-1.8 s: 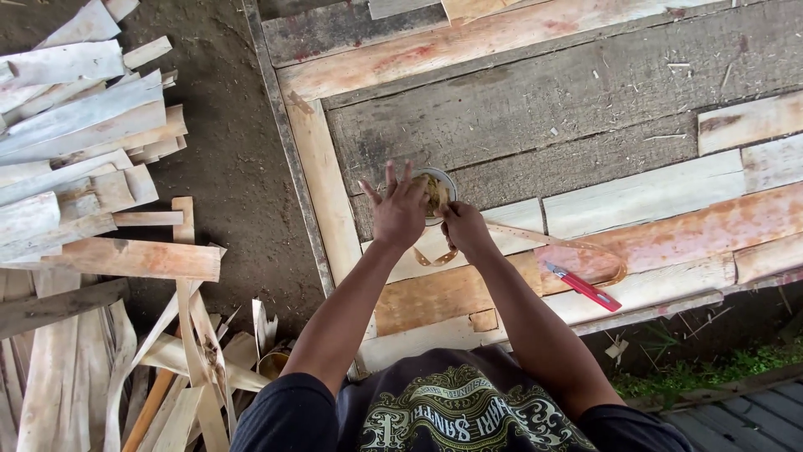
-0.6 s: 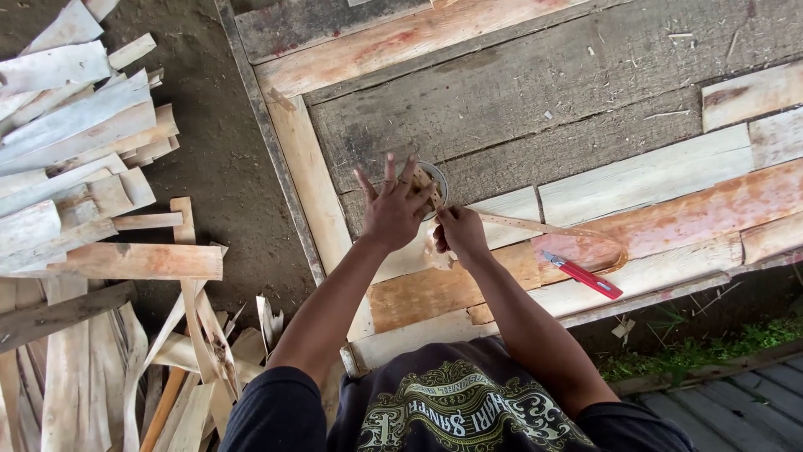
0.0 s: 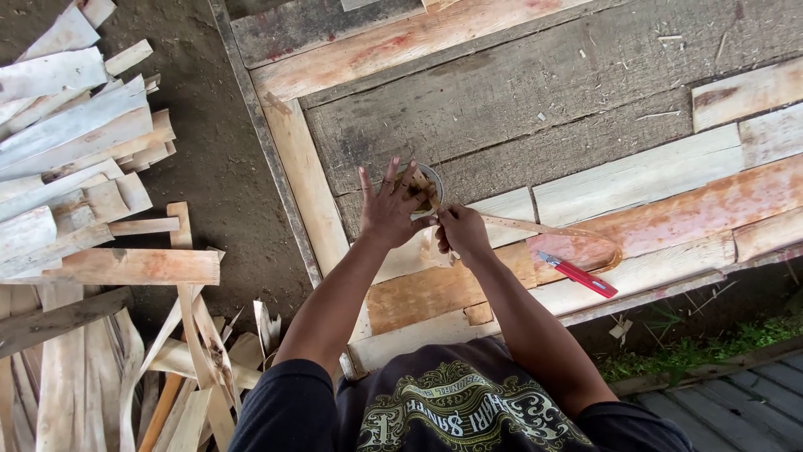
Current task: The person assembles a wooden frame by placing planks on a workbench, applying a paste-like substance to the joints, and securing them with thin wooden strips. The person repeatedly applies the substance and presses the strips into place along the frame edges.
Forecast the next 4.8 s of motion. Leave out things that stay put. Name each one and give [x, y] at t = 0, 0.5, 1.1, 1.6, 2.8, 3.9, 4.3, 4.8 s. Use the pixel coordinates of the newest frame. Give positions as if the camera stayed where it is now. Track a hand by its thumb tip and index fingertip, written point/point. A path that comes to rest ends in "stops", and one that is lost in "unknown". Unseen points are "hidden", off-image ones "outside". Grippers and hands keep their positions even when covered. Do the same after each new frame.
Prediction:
long perforated brown tape strip: [527, 226] [516, 235] [427, 149] [294, 78] [291, 77] [290, 76] [386, 95] [365, 87]
left hand: [438, 219]/[431, 189] [395, 195]/[389, 173] [307, 155]/[298, 143] [284, 115]/[277, 107] [316, 111]/[277, 83] [331, 108]/[278, 81] [334, 108]/[278, 82] [318, 132]/[273, 102]
right hand: [439, 210]/[435, 225] [437, 222]/[436, 237] [323, 118]/[342, 110] [292, 74]/[308, 66] [293, 71]/[299, 64] [293, 72]/[300, 71] [314, 67]/[327, 64] [282, 98]/[282, 62]

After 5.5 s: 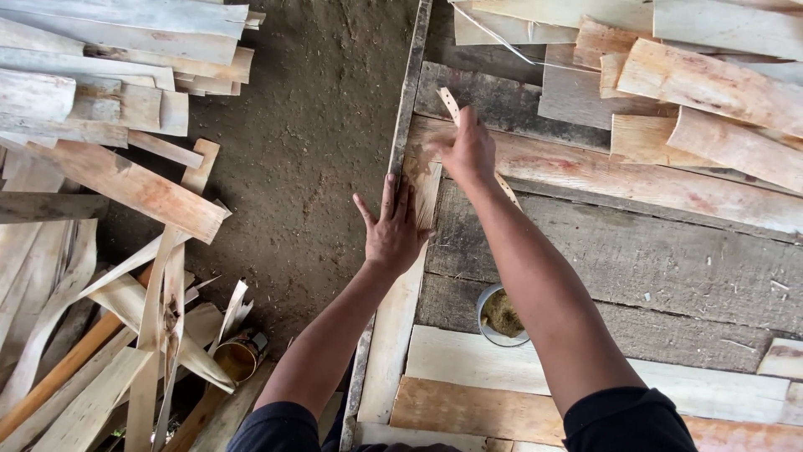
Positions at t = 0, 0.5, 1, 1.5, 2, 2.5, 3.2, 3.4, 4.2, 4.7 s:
long perforated brown tape strip: [507, 191] [553, 214] [588, 337] [585, 345] [588, 345] [582, 338] [578, 372] [564, 377] [532, 436] [525, 397]
left hand: [435, 231]/[412, 186] [440, 275]/[439, 251] [489, 371]/[501, 320] [492, 361]/[521, 317] [496, 363]/[523, 317] [503, 362]/[522, 320] [509, 361]/[523, 318] [512, 361]/[529, 314] [390, 396]/[395, 392] [350, 442]/[352, 429]
right hand: [426, 145]/[458, 123] [559, 235]/[558, 231] [524, 341]/[537, 344] [519, 337]/[533, 346] [535, 340]/[541, 342] [521, 320]/[537, 331] [548, 409]/[557, 397] [530, 426]/[539, 410] [455, 451]/[451, 447] [393, 442]/[390, 445]

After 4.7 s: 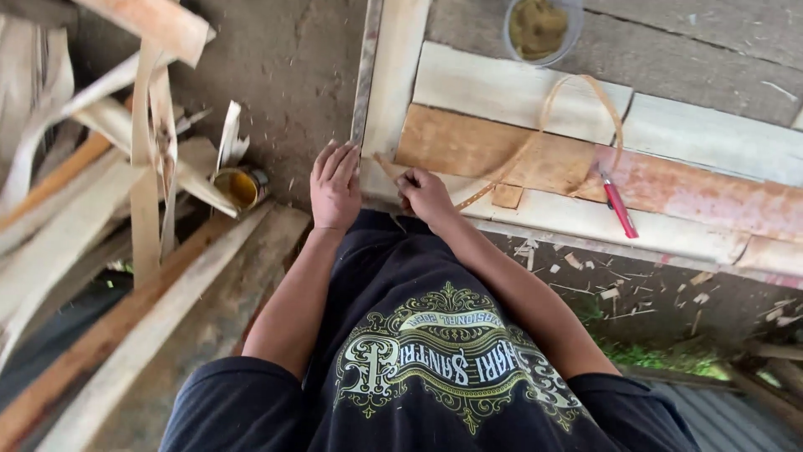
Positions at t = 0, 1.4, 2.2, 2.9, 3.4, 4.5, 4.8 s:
long perforated brown tape strip: [545, 116] [522, 121] [522, 131] [546, 114] [560, 99] [640, 152] [713, 146]
left hand: [355, 169]/[357, 147] [384, 195]/[388, 164] [390, 224]/[386, 161] [398, 157]/[391, 122] [532, 180]/[530, 175] [627, 153]/[639, 130] [639, 193]/[649, 157]
right hand: [400, 181]/[397, 187] [385, 177]/[386, 186] [406, 186]/[410, 193] [498, 186]/[497, 185] [532, 189]/[537, 171] [665, 177]/[655, 182] [693, 169]/[689, 177]

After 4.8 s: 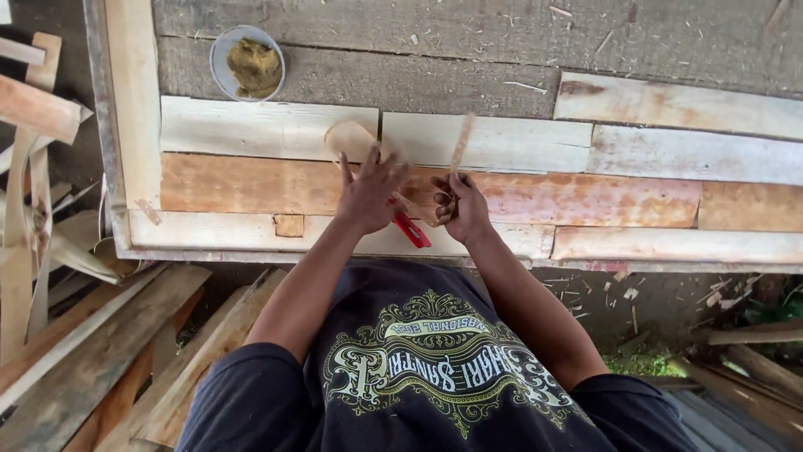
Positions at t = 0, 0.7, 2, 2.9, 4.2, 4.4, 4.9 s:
long perforated brown tape strip: [459, 148] [445, 146] [525, 61] [502, 99] [500, 101] [507, 93] [516, 85]
clear plastic cup of brown paste: [247, 64] [247, 64] [249, 66] [395, 83] stops
left hand: [403, 203]/[407, 167] [372, 169]/[380, 163] [271, 93]/[277, 102] [372, 109]/[366, 116] [411, 149]/[412, 96] [413, 148]/[413, 96] [409, 143]/[410, 99]
right hand: [451, 173]/[450, 180] [446, 168]/[444, 174] [475, 134]/[470, 136] [423, 132]/[422, 135] [415, 114]/[424, 122] [416, 118]/[417, 128] [433, 122]/[442, 137]

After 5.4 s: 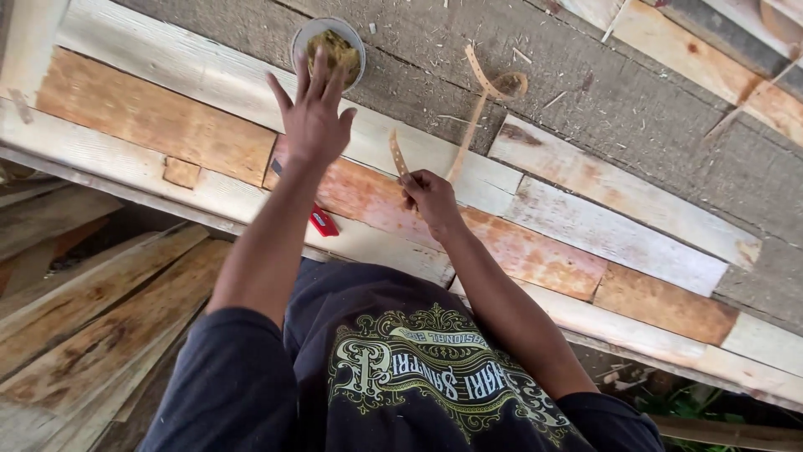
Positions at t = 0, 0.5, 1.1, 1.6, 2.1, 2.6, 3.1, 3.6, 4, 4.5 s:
long perforated brown tape strip: [469, 132] [469, 147] [448, 153] [403, 162] [423, 163] [400, 169] [409, 171] [407, 177] [400, 173] [146, 99]
red utility knife: [321, 220] [321, 220] [321, 220] [291, 182] [349, 171] [376, 173] stops
left hand: [354, 110]/[344, 63] [361, 155]/[360, 151] [266, 135]/[273, 120] [274, 152]/[268, 146] [269, 148]/[260, 146] [268, 160]/[269, 142] [266, 162]/[281, 142] [265, 161]/[276, 145] [262, 162]/[272, 146] [133, 122]/[127, 111]
right hand: [403, 178]/[400, 187] [393, 193]/[391, 197] [365, 169]/[364, 173] [281, 192]/[310, 178] [342, 180]/[358, 171] [330, 181]/[324, 181] [330, 190]/[328, 191] [330, 192]/[329, 196] [316, 187]/[319, 191] [155, 114]/[163, 114]

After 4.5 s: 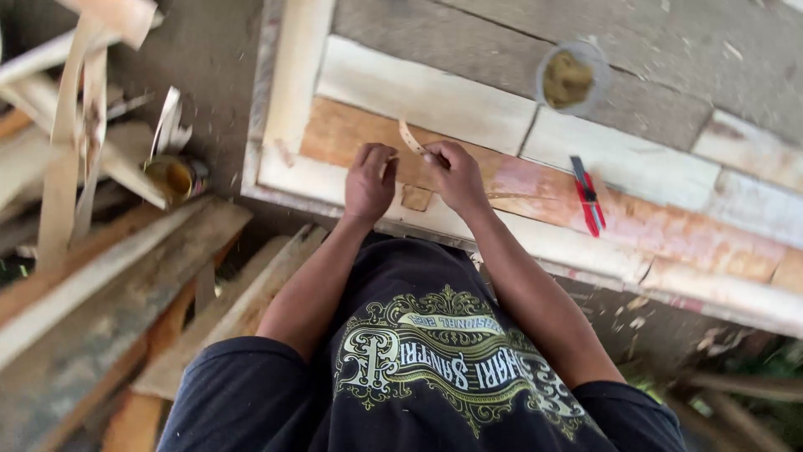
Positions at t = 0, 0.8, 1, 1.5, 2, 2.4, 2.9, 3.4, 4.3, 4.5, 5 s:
long perforated brown tape strip: [413, 139] [306, 139] [309, 135] [316, 130] [315, 127] [315, 125] [316, 160] [302, 118] [298, 116] stops
left hand: [395, 160]/[396, 152] [304, 179]/[281, 161] [306, 176]/[282, 156] [333, 168]/[303, 140] [342, 169]/[293, 134] [341, 168]/[293, 130] [329, 161]/[293, 131] [330, 170]/[297, 138] [321, 172]/[295, 143] stops
right hand: [425, 153]/[424, 151] [325, 130]/[329, 129] [330, 125]/[334, 126] [327, 121]/[333, 121] [327, 116]/[332, 116] [327, 118]/[332, 117] [318, 152]/[323, 153] [307, 134]/[310, 120] [312, 139]/[310, 123] [312, 128]/[311, 116] [309, 122]/[309, 114]

